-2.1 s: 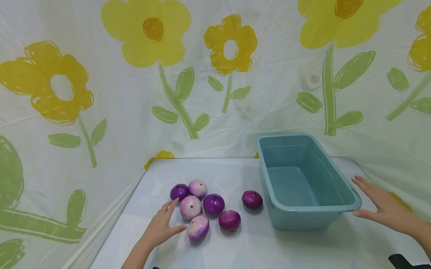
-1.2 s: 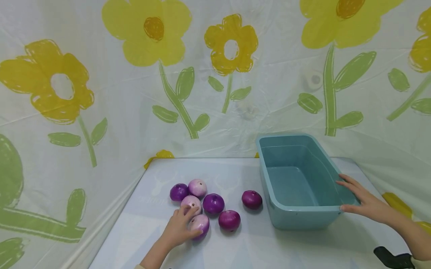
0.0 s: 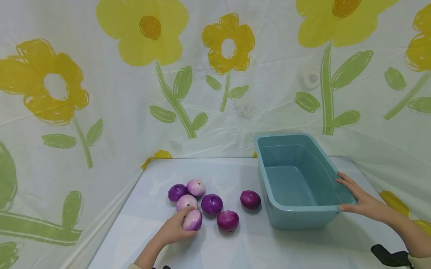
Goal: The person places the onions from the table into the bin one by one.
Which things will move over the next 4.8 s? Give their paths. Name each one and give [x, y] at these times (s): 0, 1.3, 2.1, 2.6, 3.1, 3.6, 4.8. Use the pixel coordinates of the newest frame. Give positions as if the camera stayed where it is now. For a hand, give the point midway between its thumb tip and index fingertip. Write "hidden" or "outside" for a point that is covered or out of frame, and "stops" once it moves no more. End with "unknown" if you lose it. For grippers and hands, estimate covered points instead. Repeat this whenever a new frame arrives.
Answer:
purple and white onion: [193, 220] [203, 166] [248, 148] [281, 157] [285, 196] stops
left hand: [193, 220] [204, 166] [251, 149] [285, 158] [287, 158] [273, 161] [235, 208]

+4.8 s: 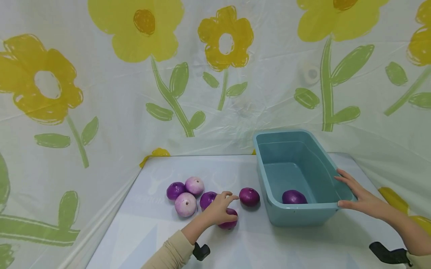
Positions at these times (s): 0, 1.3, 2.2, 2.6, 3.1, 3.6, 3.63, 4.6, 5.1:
dark red onion: [229, 219] [228, 212] [226, 185] [229, 169] [247, 153] [273, 150] [274, 151] [273, 182] [273, 182]
left hand: [237, 209] [230, 215] [229, 185] [233, 169] [251, 154] [277, 151] [279, 152] [289, 156] [260, 161]

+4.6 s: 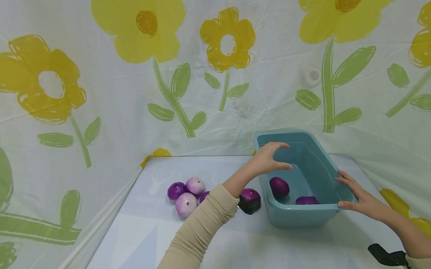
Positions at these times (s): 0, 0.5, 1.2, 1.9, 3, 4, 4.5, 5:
dark red onion: [250, 197] [250, 197] [250, 197] [249, 198] [246, 185] [241, 152] [252, 145] [277, 152]
left hand: [290, 157] [261, 161] [249, 189] [250, 198] [247, 185] [242, 152] [253, 145] [279, 153]

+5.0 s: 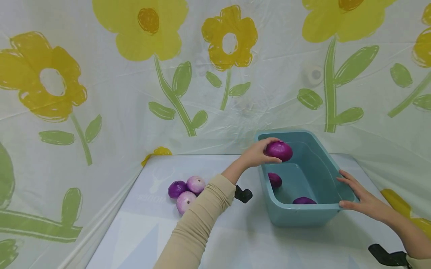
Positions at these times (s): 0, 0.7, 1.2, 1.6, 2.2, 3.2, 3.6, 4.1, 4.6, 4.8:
dark red onion: [279, 152] [294, 189] stops
pale pink and purple onion: [186, 203] [186, 203] [186, 203] [186, 203] [186, 203] [191, 202] [191, 198] [190, 193] [192, 182] [195, 176]
left hand: [281, 152] [276, 157] [240, 154] [205, 164] [189, 198] [190, 203] [190, 198] [189, 192] [192, 182] [194, 175]

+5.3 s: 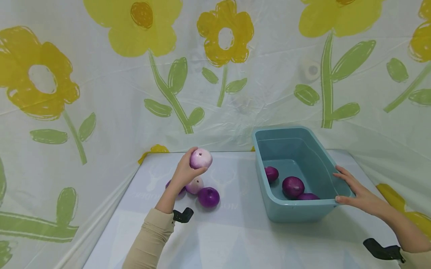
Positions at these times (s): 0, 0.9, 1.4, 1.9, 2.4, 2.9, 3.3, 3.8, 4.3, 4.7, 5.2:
pale pink and purple onion: [201, 159] [239, 140] [271, 145] [285, 197] stops
violet onion with pale underside: [208, 197] [208, 197] [208, 197] [208, 197] [208, 197] [208, 197] [208, 197] [210, 197] [209, 196] [208, 194] [208, 186]
left hand: [200, 158] [239, 139] [270, 142] [270, 147] [245, 153] [213, 181] [211, 194] [210, 198] [209, 197] [209, 195] [209, 187]

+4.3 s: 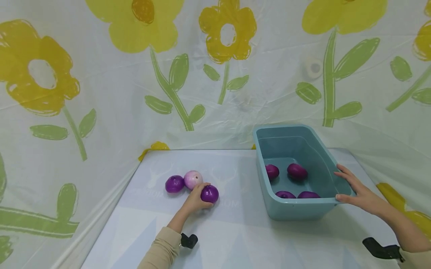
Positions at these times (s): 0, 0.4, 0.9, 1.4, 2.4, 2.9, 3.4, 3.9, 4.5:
violet onion with pale underside: [209, 194] [209, 192] [209, 184] [212, 171] [222, 145] [243, 140] [270, 148] [281, 184] [281, 184]
left hand: [210, 195] [209, 193] [209, 184] [212, 171] [223, 145] [244, 140] [272, 147] [283, 156] [261, 153]

